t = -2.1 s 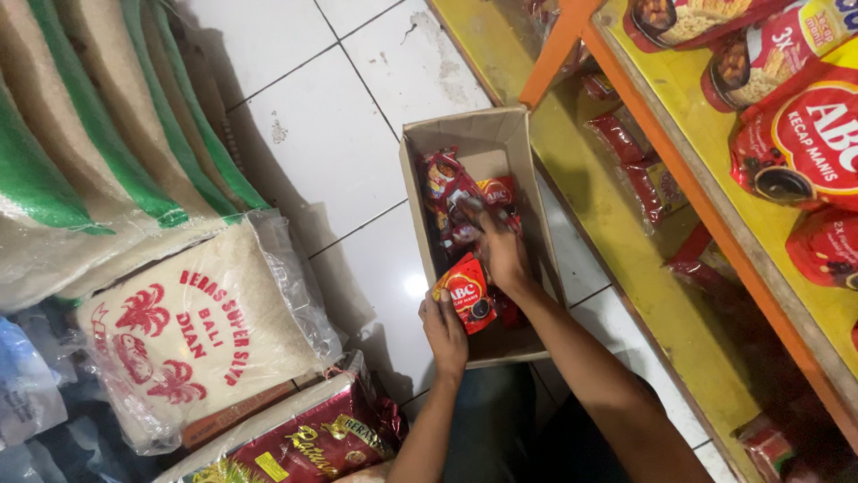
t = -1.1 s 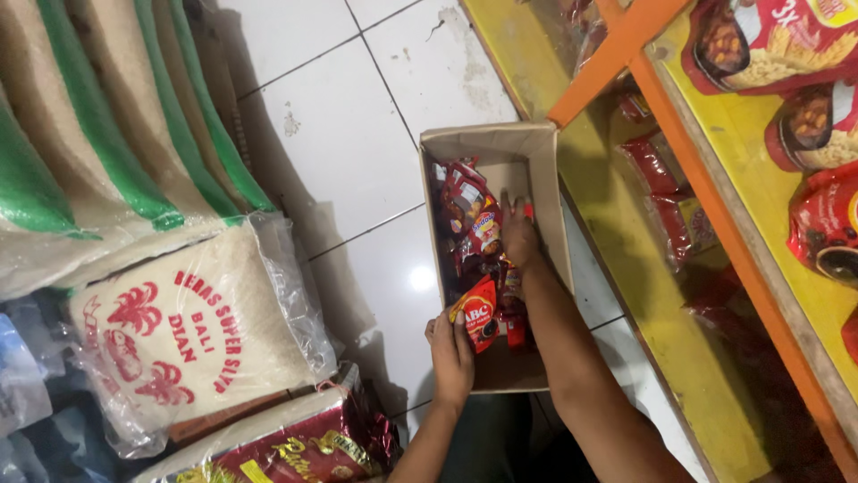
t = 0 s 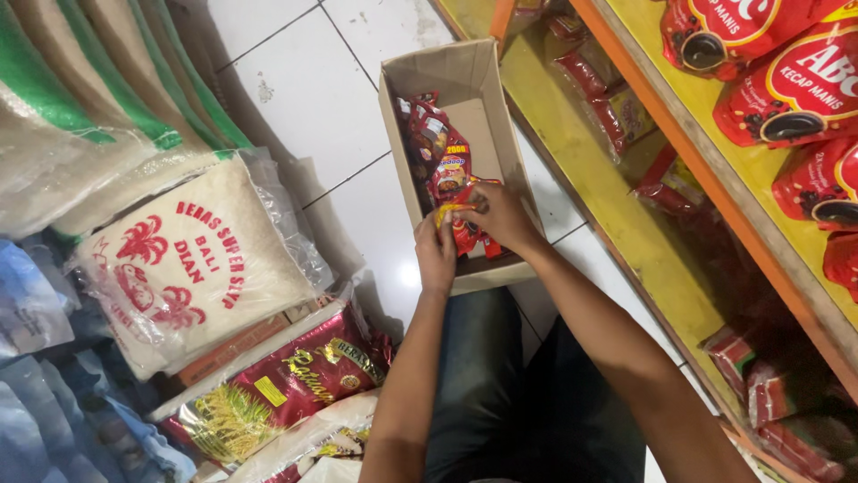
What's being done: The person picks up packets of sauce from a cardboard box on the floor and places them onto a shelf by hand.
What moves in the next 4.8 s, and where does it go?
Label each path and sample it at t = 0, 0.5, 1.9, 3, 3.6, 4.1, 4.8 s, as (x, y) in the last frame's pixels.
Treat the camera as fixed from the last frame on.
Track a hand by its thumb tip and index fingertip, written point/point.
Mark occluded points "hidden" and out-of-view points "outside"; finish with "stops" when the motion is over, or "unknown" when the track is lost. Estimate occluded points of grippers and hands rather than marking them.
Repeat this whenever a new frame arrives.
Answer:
red ABC sauce pouch: (463, 229) (463, 216) (541, 348) (629, 400) (667, 464) outside outside
red ABC sauce pouch: hidden hidden (631, 420) outside outside outside outside
left hand: (446, 221)/(442, 214) (447, 220)/(446, 208) (545, 305)/(554, 302) (635, 354)/(634, 347) (693, 411)/(712, 405) (678, 434)/(694, 417) (719, 437)/(729, 421)
right hand: (453, 215)/(475, 206) (494, 260)/(492, 258) (630, 348)/(646, 323) outside (840, 467)/(810, 428) (700, 481)/(767, 418) outside

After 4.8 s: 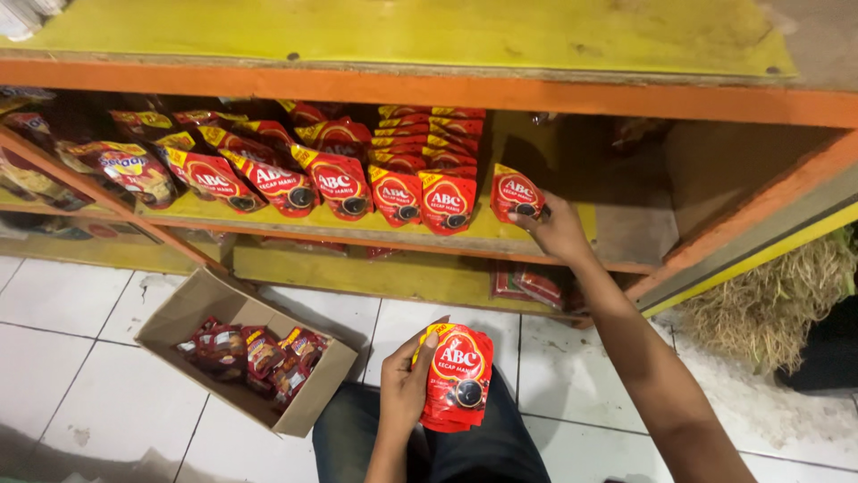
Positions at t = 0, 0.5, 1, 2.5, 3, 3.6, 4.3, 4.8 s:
red ABC sauce pouch: (456, 376) (452, 363) (442, 354) (423, 360) (421, 356) (430, 358) (358, 393) (306, 455)
red ABC sauce pouch: (517, 196) (509, 149) (506, 143) (506, 143) (506, 143) (506, 143) hidden hidden
left hand: (434, 337)/(446, 323) (427, 327)/(438, 314) (414, 322)/(424, 312) (383, 327)/(403, 319) (383, 326)/(403, 319) (395, 324)/(415, 318) (316, 393)/(313, 370) (273, 476)/(285, 452)
right hand: (509, 216)/(516, 194) (505, 177)/(509, 159) (515, 194)/(525, 180) (507, 193)/(524, 178) (500, 183)/(518, 170) (504, 190)/(525, 175) (363, 412)/(363, 391) (346, 477)/(326, 432)

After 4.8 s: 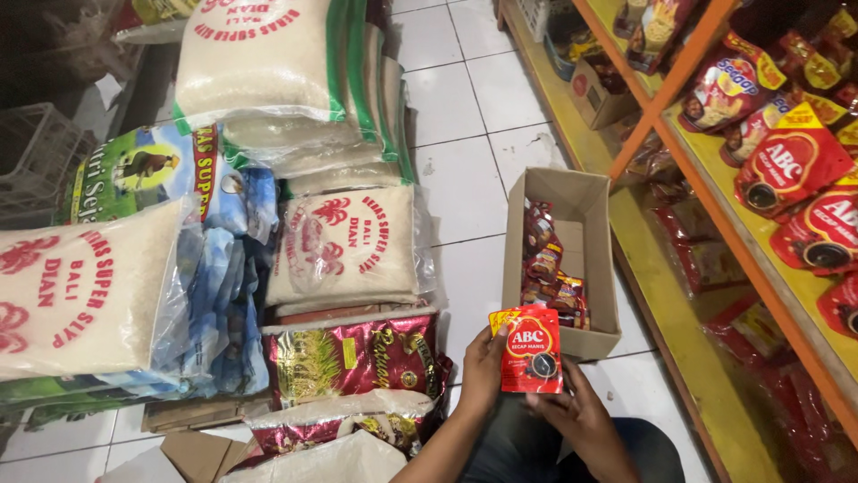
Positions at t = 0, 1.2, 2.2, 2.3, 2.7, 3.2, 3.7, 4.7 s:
red ABC sauce pouch: (528, 349) (559, 351) (600, 375) (598, 372) (602, 373) (598, 376) (709, 365) (815, 446)
red ABC sauce pouch: hidden hidden (622, 370) (623, 367) (628, 371) (626, 371) (837, 422) outside
left hand: (503, 328)/(518, 327) (557, 378)/(544, 317) (570, 416)/(589, 352) (569, 409)/(583, 346) (569, 397)/(582, 354) (584, 365)/(586, 351) (679, 352)/(686, 355) (777, 406)/(780, 411)
right hand: (535, 398)/(550, 356) (570, 412)/(577, 367) (618, 393)/(618, 374) (616, 392)/(621, 370) (620, 397)/(629, 370) (610, 403)/(617, 377) (769, 436)/(759, 421) outside

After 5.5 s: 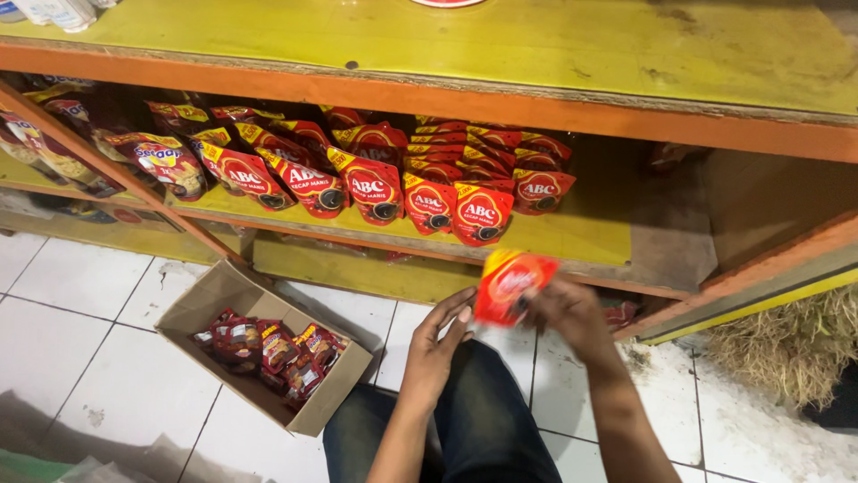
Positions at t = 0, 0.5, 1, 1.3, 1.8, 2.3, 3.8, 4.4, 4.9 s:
red ABC sauce pouch: (512, 287) (543, 205) (530, 207) (530, 207) hidden hidden hidden hidden hidden
red ABC sauce pouch: hidden hidden hidden hidden hidden hidden hidden (324, 304) (319, 330)
pile of dark red sauce sachets: (272, 350) (272, 350) (272, 350) (272, 350) (272, 350) (299, 324) (305, 311) (291, 309) (291, 309)
left hand: (465, 317)/(470, 296) (431, 330)/(442, 319) (414, 356)/(422, 340) (361, 390)/(359, 378) (294, 352)/(281, 334) (314, 360)/(279, 341) (306, 364)/(301, 348) (306, 349)/(280, 344) (304, 351)/(297, 347)
right hand: (528, 294)/(524, 307) (553, 211)/(555, 214) (535, 259)/(551, 245) (445, 303)/(446, 291) (336, 333)/(315, 305) (339, 334)/(332, 312) (355, 324)/(353, 322) (346, 299)/(348, 301) (312, 300)/(315, 282)

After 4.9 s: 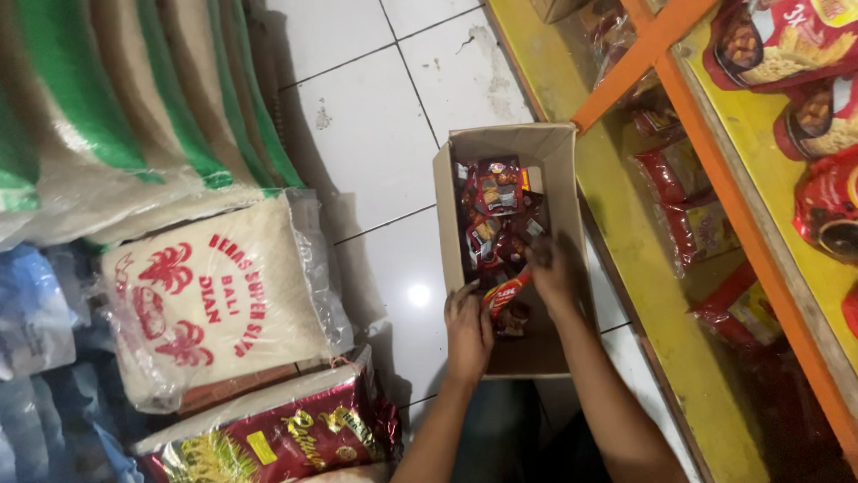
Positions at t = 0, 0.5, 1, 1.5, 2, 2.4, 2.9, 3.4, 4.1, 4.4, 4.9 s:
red ABC sauce pouch: hidden hidden hidden hidden hidden hidden (476, 192) (499, 298) (527, 398) outside outside
red ABC sauce pouch: (505, 291) (492, 290) (497, 282) (494, 291) (489, 293) (487, 293) (481, 292) (474, 311) (491, 372) (544, 450) outside
pile of dark red sauce sachets: (496, 228) (496, 226) (495, 223) (499, 236) (497, 234) (494, 241) (484, 262) stops
left hand: (484, 307)/(483, 296) (482, 308)/(484, 291) (482, 306)/(487, 291) (482, 315)/(487, 300) (487, 312)/(490, 303) (482, 312)/(490, 302) (479, 319)/(486, 304) (454, 325)/(463, 312) (480, 370)/(488, 353) outside/(555, 428) outside
right hand: (524, 250)/(542, 235) (466, 223)/(462, 181) (517, 234)/(516, 221) (475, 188)/(474, 160) (475, 191)/(501, 166) (477, 184)/(486, 170) (498, 197)/(498, 202) (524, 307)/(519, 297) (548, 355)/(547, 348) (634, 447)/(640, 425) outside

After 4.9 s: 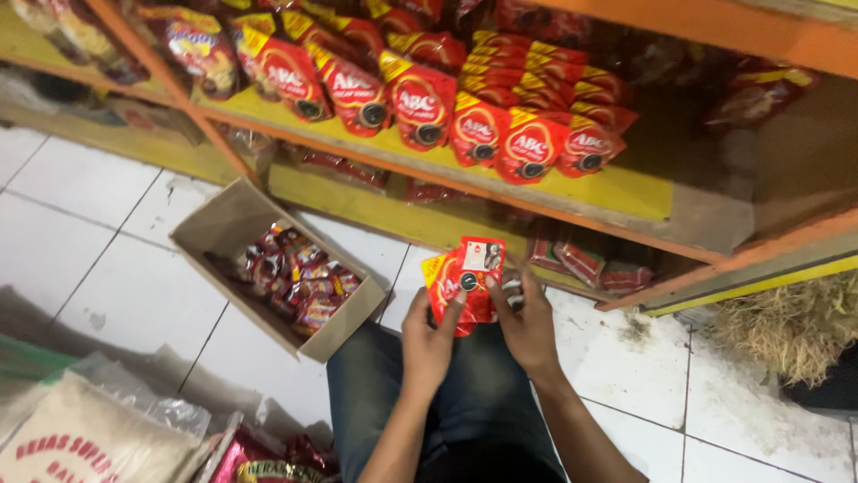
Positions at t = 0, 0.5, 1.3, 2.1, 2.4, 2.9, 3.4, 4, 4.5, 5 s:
red ABC sauce pouch: (480, 272) (565, 264) (588, 158) (597, 140) (605, 128) (605, 128) (605, 128) (605, 128) (605, 128) hidden
red ABC sauce pouch: (444, 286) (483, 294) (487, 304) (482, 307) (481, 292) (500, 251) (520, 260) (593, 163) (583, 155) hidden
left hand: (464, 294)/(458, 285) (480, 294)/(477, 301) (483, 300)/(487, 305) (476, 304)/(482, 308) (475, 288)/(482, 295) (505, 288)/(501, 258) (507, 298)/(506, 247) (489, 253)/(482, 222) (406, 293)/(400, 276) (300, 317)/(273, 294)
right hand: (488, 283)/(504, 254) (556, 278)/(551, 265) (558, 186)/(577, 178) (563, 165)/(586, 168) (555, 213)/(569, 203) (528, 258)/(519, 267) (542, 275)/(539, 277) (607, 174)/(605, 171) (584, 193)/(610, 179) (362, 284)/(350, 263)

